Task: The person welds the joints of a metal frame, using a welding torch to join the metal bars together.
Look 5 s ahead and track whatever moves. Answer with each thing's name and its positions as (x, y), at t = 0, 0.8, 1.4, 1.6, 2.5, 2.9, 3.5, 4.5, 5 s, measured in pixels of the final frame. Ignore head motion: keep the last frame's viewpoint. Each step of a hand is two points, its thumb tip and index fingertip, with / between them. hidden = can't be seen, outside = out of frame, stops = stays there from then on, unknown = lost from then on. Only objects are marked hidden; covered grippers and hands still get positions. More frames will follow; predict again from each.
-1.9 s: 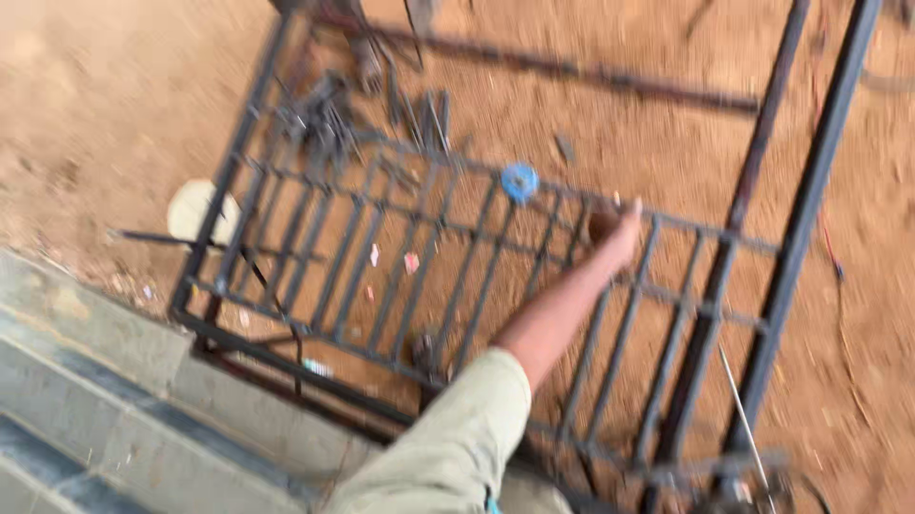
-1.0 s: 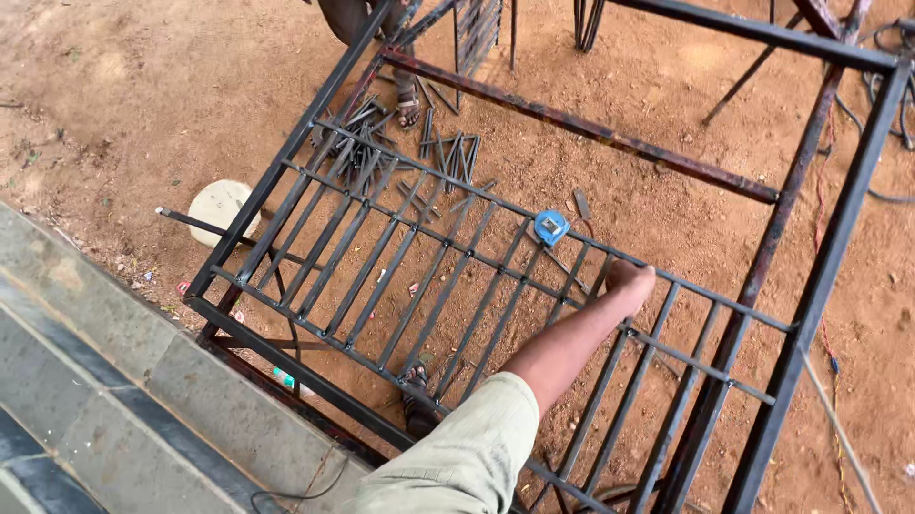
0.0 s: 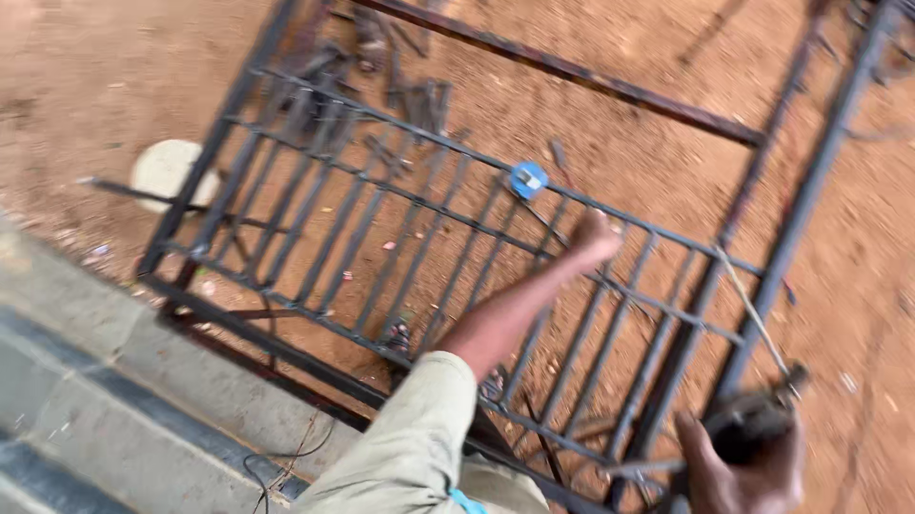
black welding electrode holder with rod: (751, 421) (677, 308) (672, 312) (672, 312) (674, 310) (719, 359) (747, 511) outside outside
left hand: (619, 229)/(608, 231) (595, 255)/(598, 256) (598, 256)/(602, 257) (601, 258)/(602, 259) (600, 255)/(603, 260) (607, 255)/(602, 257) (607, 252)/(605, 247) (473, 356)/(472, 345) (551, 376)/(550, 362)
right hand: (682, 411)/(736, 411) (625, 320)/(696, 296) (623, 323)/(695, 295) (623, 323)/(693, 296) (623, 323)/(696, 297) (656, 360)/(729, 345) (682, 488)/(748, 499) outside outside

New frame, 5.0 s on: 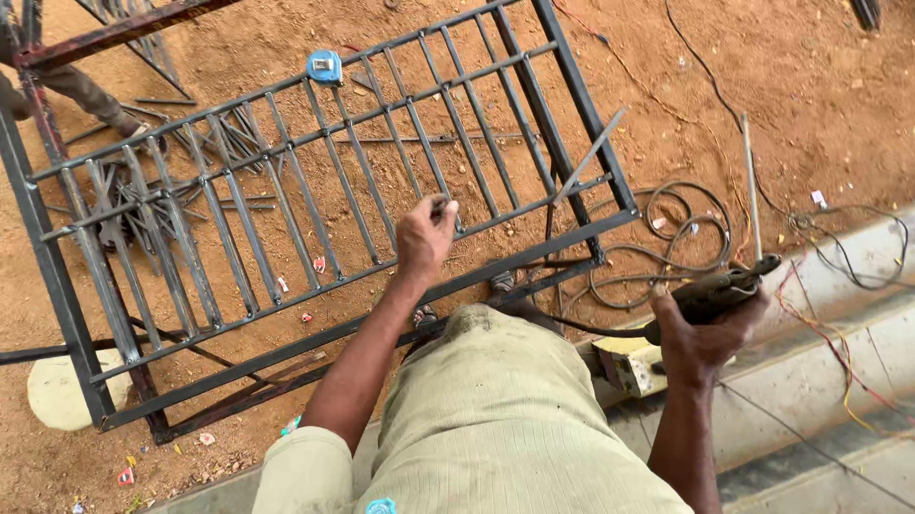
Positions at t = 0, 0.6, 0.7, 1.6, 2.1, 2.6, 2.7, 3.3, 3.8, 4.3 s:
black welding electrode holder with rod: (715, 297) (797, 147) (790, 138) (742, 150) (683, 243) (611, 255) (609, 259) (588, 240) stops
loose flat grey metal bar: (589, 156) (589, 156) (589, 156) (589, 156) (589, 156) (589, 156) (589, 156) (589, 156) (618, 160) (536, 227)
left hand: (452, 208)/(445, 202) (502, 193)/(501, 193) (506, 198)/(502, 198) (487, 195)/(491, 199) (490, 195)/(492, 199) (491, 192)/(487, 197) (487, 193)/(488, 196) (484, 188)/(493, 189) (483, 193)/(487, 193) (484, 187)/(484, 191)
right hand: (658, 291)/(732, 279) (659, 230)/(719, 174) (654, 228)/(711, 169) (641, 248)/(694, 189) (636, 268)/(677, 269) (580, 269)/(610, 271) (581, 272)/(611, 275) (585, 253)/(603, 253) (591, 202)/(602, 202) (549, 277)/(545, 264)

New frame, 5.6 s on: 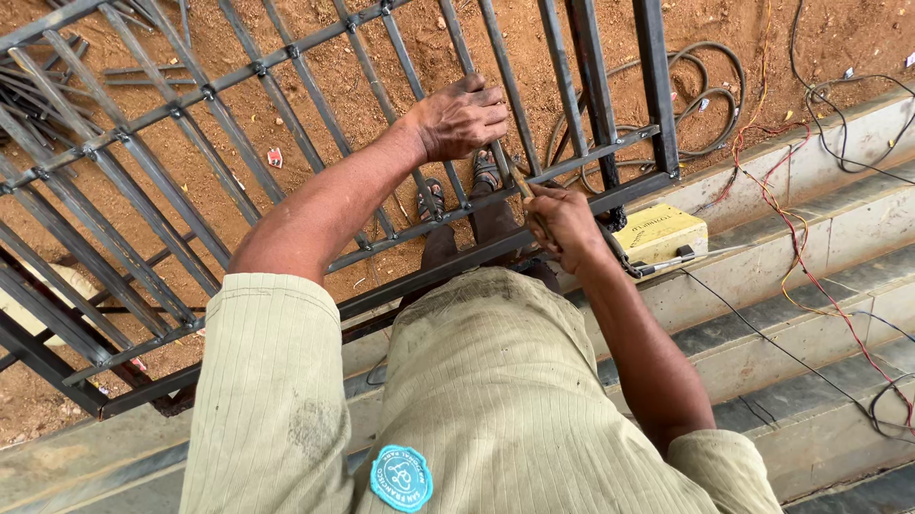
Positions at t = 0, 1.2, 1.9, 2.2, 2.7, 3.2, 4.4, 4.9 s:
black welding electrode holder with rod: (615, 250) hidden (608, 262) (600, 265) (627, 366) (526, 361) (505, 343) (502, 336)
loose flat grey metal bar: (525, 193) (669, 101) (623, 154) stops
right hand: (531, 202)/(524, 189) (608, 147)/(659, 126) (588, 253)/(596, 257) (584, 258)/(587, 258) (639, 378)/(628, 342) (473, 342)/(539, 323) (460, 324)/(523, 297) (458, 322)/(519, 291)

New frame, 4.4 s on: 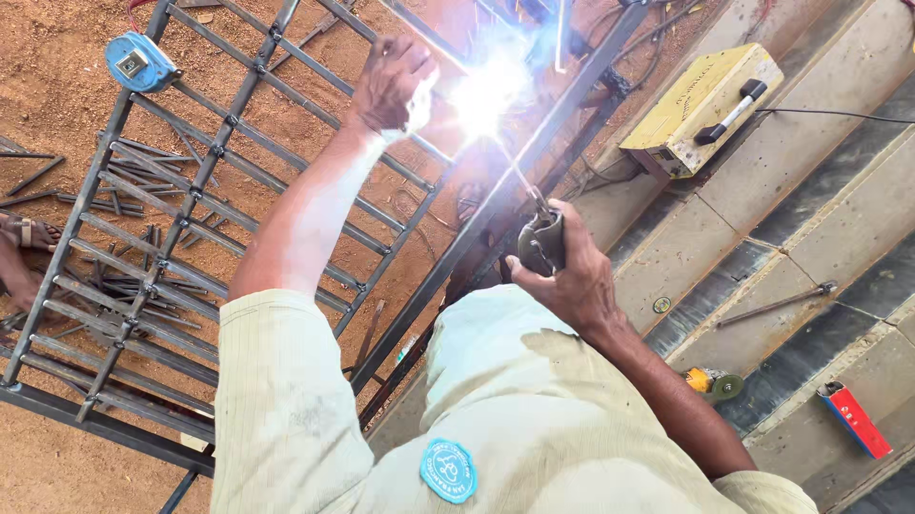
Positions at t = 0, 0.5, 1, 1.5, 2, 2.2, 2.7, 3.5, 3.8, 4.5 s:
black welding electrode holder with rod: (543, 240) (541, 239) (557, 238) (590, 234) (608, 230) (607, 228) (607, 221) (585, 219) (583, 214) (585, 209)
left hand: (427, 76)/(425, 74) (426, 75)/(428, 71) (424, 75)/(431, 74) (423, 74)/(429, 76) (429, 94)/(437, 81) (421, 100)/(436, 87) (427, 59)/(441, 57) (444, 71)/(438, 76) (446, 74)/(439, 75) (438, 69)/(436, 72)
right hand: (513, 262)/(554, 199) (512, 263)/(550, 198) (519, 259)/(564, 199) (543, 252)/(596, 201) (559, 247)/(614, 192) (558, 247)/(610, 193) (558, 244)/(611, 189) (540, 245)/(590, 179) (538, 243)/(587, 177) (540, 238)/(586, 174)

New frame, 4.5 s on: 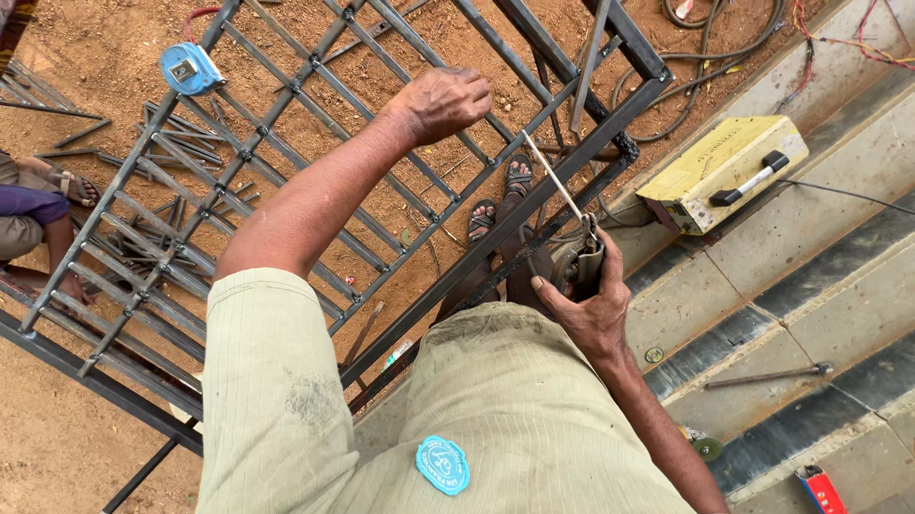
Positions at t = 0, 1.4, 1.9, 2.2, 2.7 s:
black welding electrode holder with rod: (586, 261) outside outside outside outside
left hand: (467, 99)/(465, 101) (431, 49)/(424, 60) (433, 41)/(426, 54) (440, 36)/(433, 53) (441, 34)/(439, 50)
right hand: (538, 280)/(592, 228) (664, 15)/outside (565, 44)/outside (550, 44)/outside (518, 64)/outside

